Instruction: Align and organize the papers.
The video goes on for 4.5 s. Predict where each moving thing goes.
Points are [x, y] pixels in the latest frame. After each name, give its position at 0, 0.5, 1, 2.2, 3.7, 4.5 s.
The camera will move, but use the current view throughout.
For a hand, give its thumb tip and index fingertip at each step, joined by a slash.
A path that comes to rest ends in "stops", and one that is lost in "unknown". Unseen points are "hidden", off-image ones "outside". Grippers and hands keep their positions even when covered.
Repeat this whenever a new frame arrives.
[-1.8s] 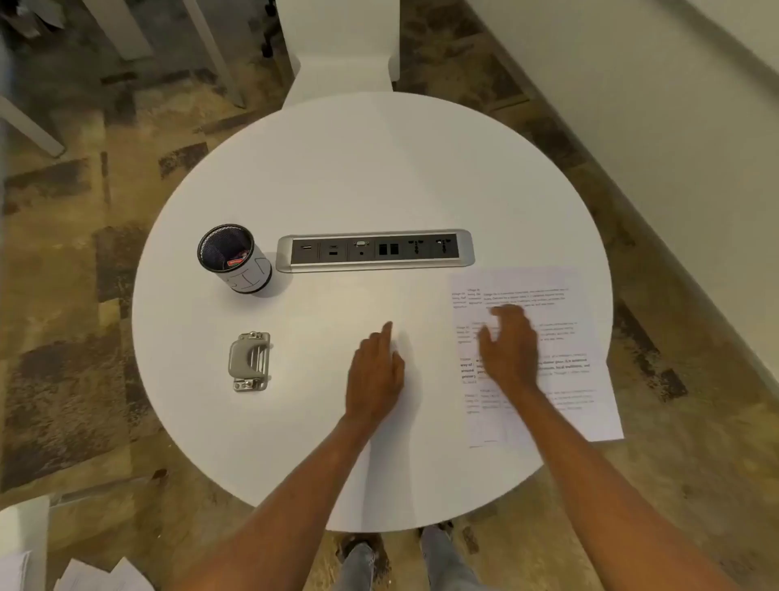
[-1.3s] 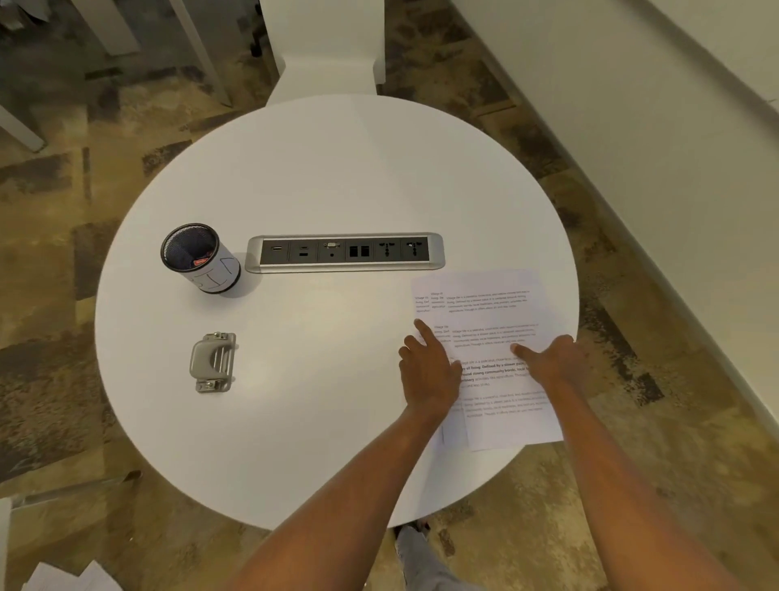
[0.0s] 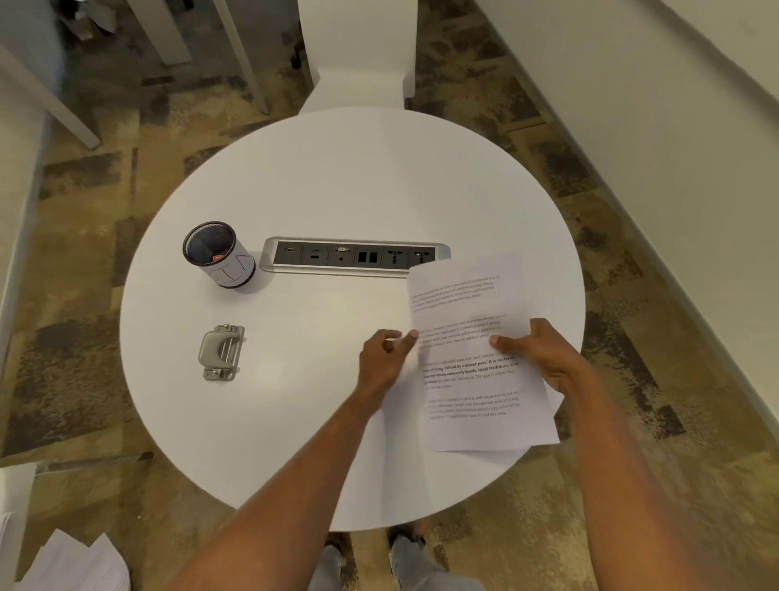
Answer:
stack of printed white papers: [478, 350] [386, 280] [333, 291] [355, 301] [346, 314] [347, 311]
left hand: [417, 332]/[404, 340] [358, 298]/[360, 282] [307, 296]/[307, 272] [249, 256]/[268, 219] [277, 309]/[279, 293] [273, 302]/[267, 275]
right hand: [488, 342]/[485, 331] [419, 301]/[417, 281] [370, 313]/[371, 282] [407, 284]/[402, 284] [420, 325]/[424, 298] [429, 306]/[426, 294]

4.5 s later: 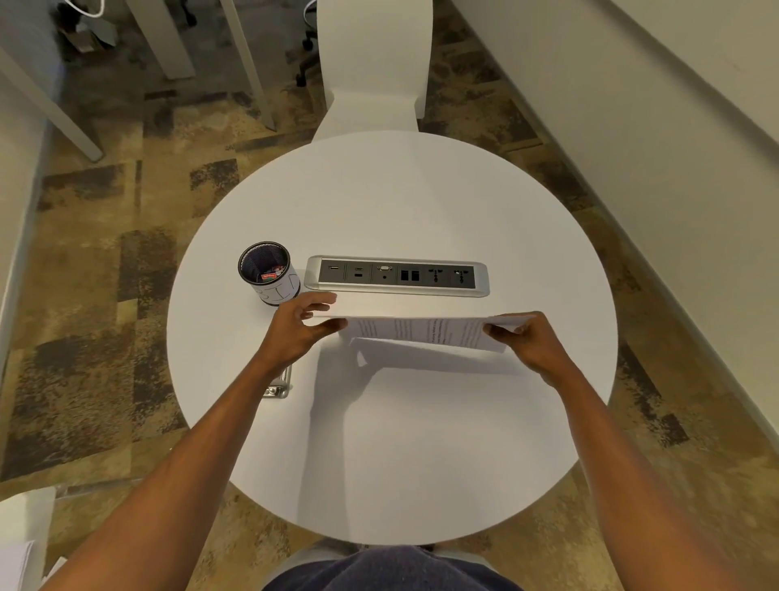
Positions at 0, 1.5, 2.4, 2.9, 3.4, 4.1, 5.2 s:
stack of printed white papers: [419, 330] [419, 288] [424, 315] [437, 299] [426, 320] [415, 318] [421, 324]
left hand: [343, 322]/[333, 295] [377, 298]/[382, 282] [374, 318]/[376, 299] [336, 282]/[300, 242] [365, 300]/[372, 298] [338, 312]/[343, 298] [348, 329]/[339, 307]
right hand: [489, 324]/[485, 313] [451, 316]/[450, 289] [459, 345]/[454, 320] [488, 301]/[481, 301] [476, 305]/[466, 302] [487, 327]/[483, 308] [488, 336]/[486, 320]

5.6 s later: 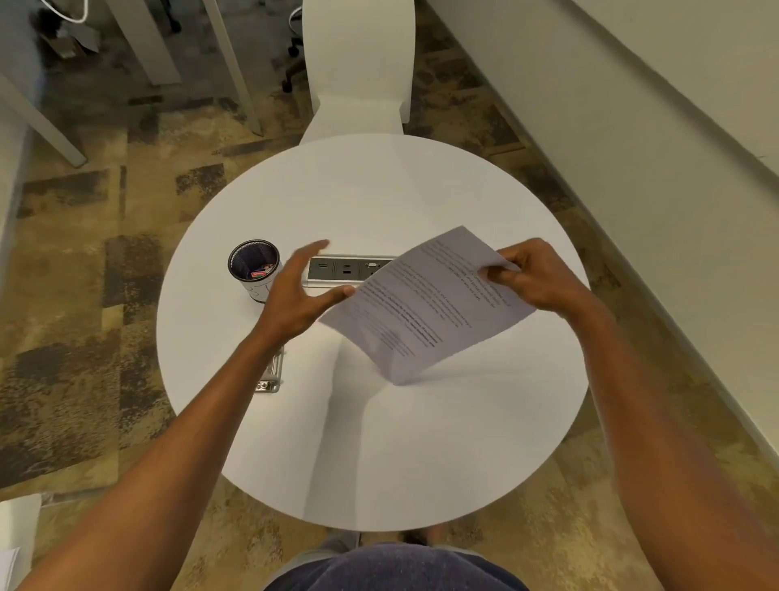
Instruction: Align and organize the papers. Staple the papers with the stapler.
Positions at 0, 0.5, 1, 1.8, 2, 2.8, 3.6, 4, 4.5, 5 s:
stack of printed white papers: [424, 302] [418, 304] [411, 291] [411, 314] [413, 326] [420, 300] [415, 333] [407, 350] [423, 366] [419, 366]
silver metal hole punch: [270, 370] [270, 370] [270, 370] [270, 370] [270, 370] [270, 370] [270, 370] [249, 366] [319, 350] [338, 344]
left hand: [356, 290]/[336, 249] [380, 291]/[390, 280] [366, 292]/[372, 282] [362, 307]/[362, 294] [360, 304]/[364, 291] [362, 297]/[365, 286] [247, 340]/[247, 360] [261, 357]/[262, 356] [325, 345]/[325, 341] [340, 337]/[340, 337]
right hand: [482, 268]/[473, 265] [472, 253]/[473, 252] [441, 313]/[437, 287] [451, 320]/[447, 304] [458, 314]/[455, 310] [456, 319]/[451, 306] [447, 345]/[443, 341] [441, 363]/[438, 357] [456, 380]/[452, 373] [449, 380]/[446, 374]

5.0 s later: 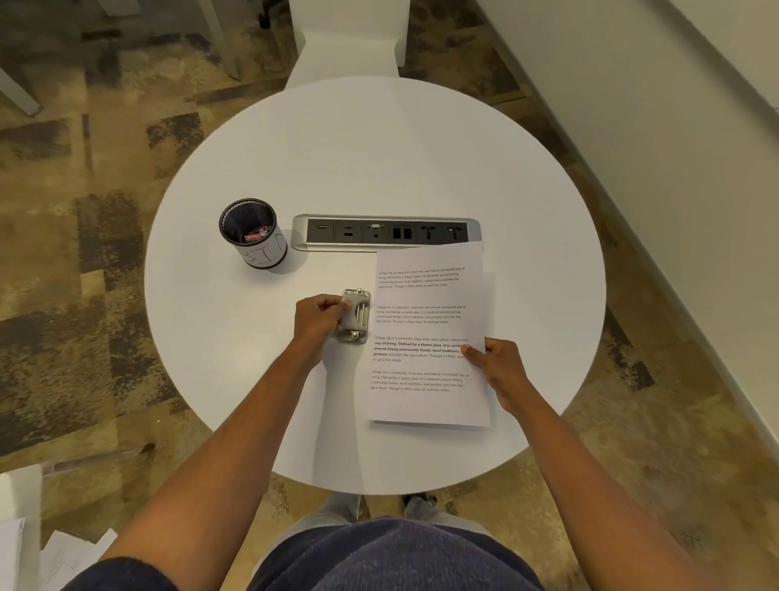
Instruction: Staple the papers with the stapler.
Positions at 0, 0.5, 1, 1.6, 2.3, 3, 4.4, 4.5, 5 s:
stack of printed white papers: [428, 333] [415, 329] [408, 326] [405, 326] [404, 327] [403, 326] [413, 324] stops
silver metal hole punch: [353, 316] [352, 315] [352, 315] [352, 314] [349, 314] [350, 315] [286, 318] [271, 320] [259, 324]
left hand: [346, 304]/[346, 305] [344, 304]/[342, 309] [345, 307]/[341, 307] [348, 305]/[330, 317] [345, 308]/[316, 320] [344, 306]/[313, 313] [276, 313]/[274, 312] [263, 314]/[260, 312] [252, 316]/[251, 316]
right hand: [460, 347]/[457, 341] [447, 343]/[445, 338] [439, 341]/[436, 336] [435, 340]/[433, 335] [434, 339]/[432, 334] [433, 338]/[430, 335] [442, 338]/[441, 335] stops

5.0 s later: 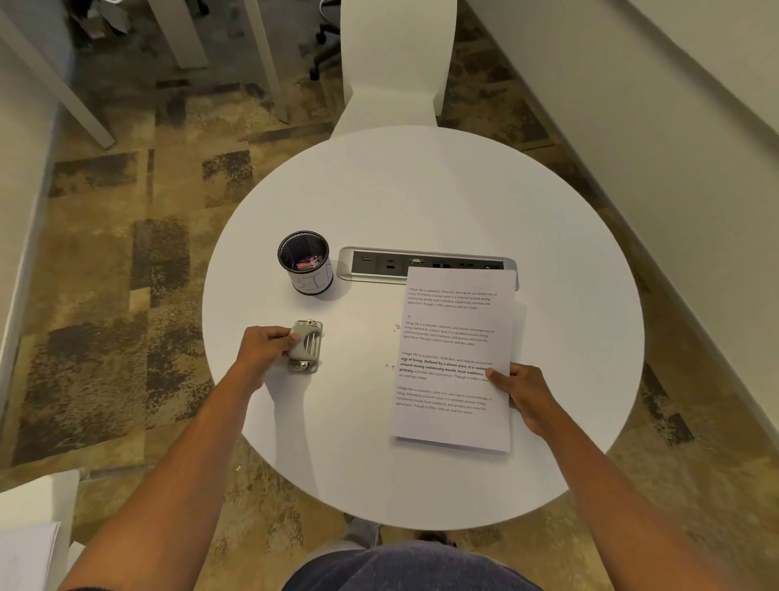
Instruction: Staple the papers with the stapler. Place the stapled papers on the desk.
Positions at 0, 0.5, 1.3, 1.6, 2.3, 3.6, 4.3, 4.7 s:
stack of printed white papers: [455, 356] [493, 313] [516, 297] [510, 301] [530, 284] [526, 370] stops
left hand: [300, 339]/[297, 338] [396, 316]/[391, 310] [458, 294]/[461, 287] [458, 301]/[454, 293] [473, 290]/[472, 290] [486, 362]/[478, 367] [487, 363]/[478, 369] [474, 361]/[471, 370]
right hand: [485, 370]/[482, 368] [525, 338]/[520, 333] [557, 322]/[556, 308] [547, 337]/[542, 318] [569, 319]/[564, 308] [573, 385]/[578, 392] [575, 384]/[579, 377] [579, 372]/[577, 370]

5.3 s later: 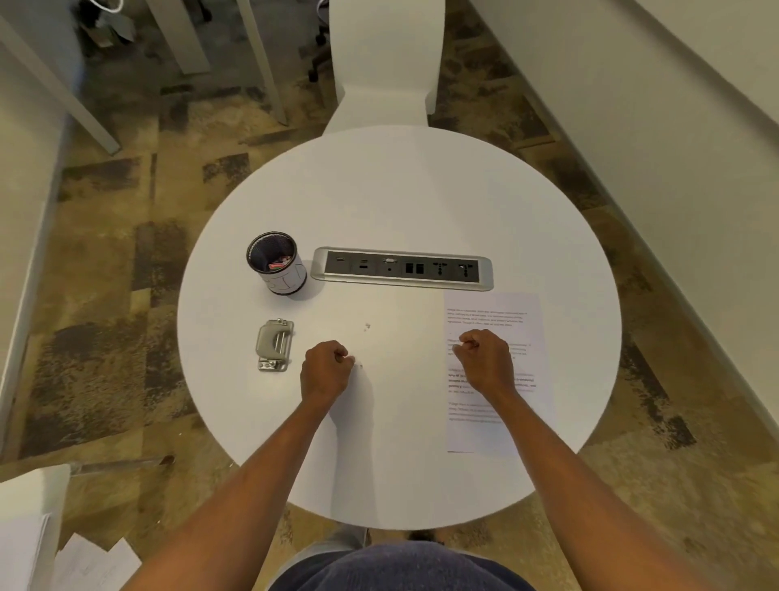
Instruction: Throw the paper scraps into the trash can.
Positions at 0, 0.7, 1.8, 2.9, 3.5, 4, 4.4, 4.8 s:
tiny paper scraps: [366, 327] [366, 327] hidden hidden [382, 326] [289, 250] hidden hidden
left hand: [350, 358]/[348, 356] [364, 366]/[349, 372] [349, 363]/[356, 371] [350, 381]/[353, 382] [311, 331]/[312, 336] [260, 250]/[264, 251] [262, 245]/[266, 249] [334, 335]/[339, 333]
right hand: [457, 346]/[462, 339] [383, 338]/[388, 332] [369, 332]/[367, 334] [377, 335]/[373, 332] [382, 313]/[373, 316] [290, 241]/[282, 244] [299, 236]/[292, 233] [375, 316]/[371, 315]

